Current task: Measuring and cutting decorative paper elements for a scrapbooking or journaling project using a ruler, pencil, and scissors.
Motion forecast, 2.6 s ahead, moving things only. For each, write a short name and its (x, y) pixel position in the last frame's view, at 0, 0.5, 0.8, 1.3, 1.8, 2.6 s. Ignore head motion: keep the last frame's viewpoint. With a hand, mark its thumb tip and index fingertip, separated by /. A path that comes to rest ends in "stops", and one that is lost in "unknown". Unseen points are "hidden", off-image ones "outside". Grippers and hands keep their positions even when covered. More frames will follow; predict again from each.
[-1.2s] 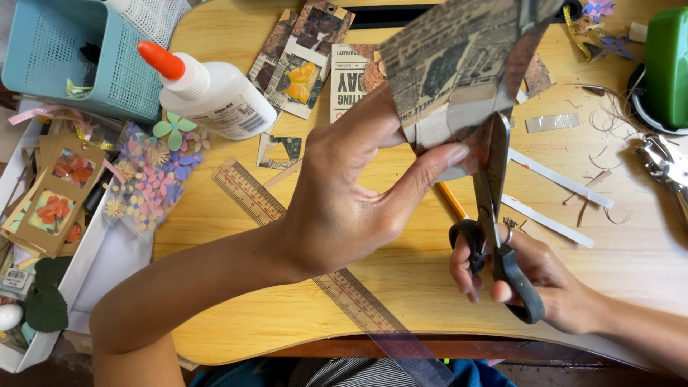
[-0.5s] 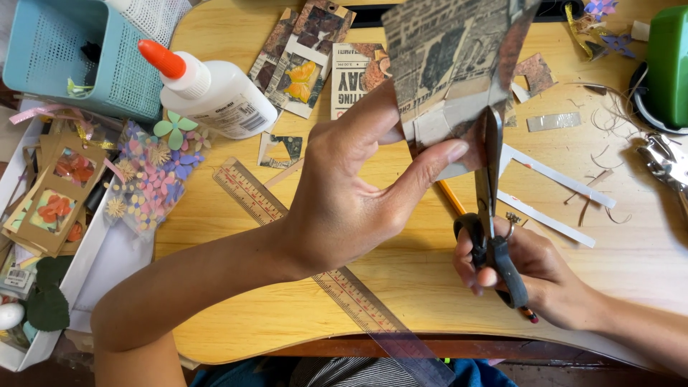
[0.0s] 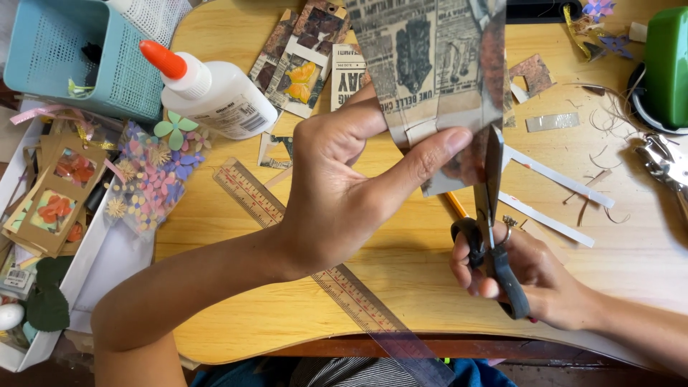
newsprint-patterned decorative paper: (443, 77) (461, 96) (457, 93) (456, 94) (450, 98) (471, 141)
left hand: (459, 143)/(433, 175) (467, 164)/(471, 161) (464, 159)/(468, 155) (462, 158)/(471, 152) (463, 153)/(467, 134) (472, 175)/(475, 163)
right hand: (482, 287)/(462, 262) (491, 295)/(457, 264) (488, 292)/(457, 262) (479, 285)/(460, 262) (472, 283)/(462, 267) (478, 283)/(451, 238)

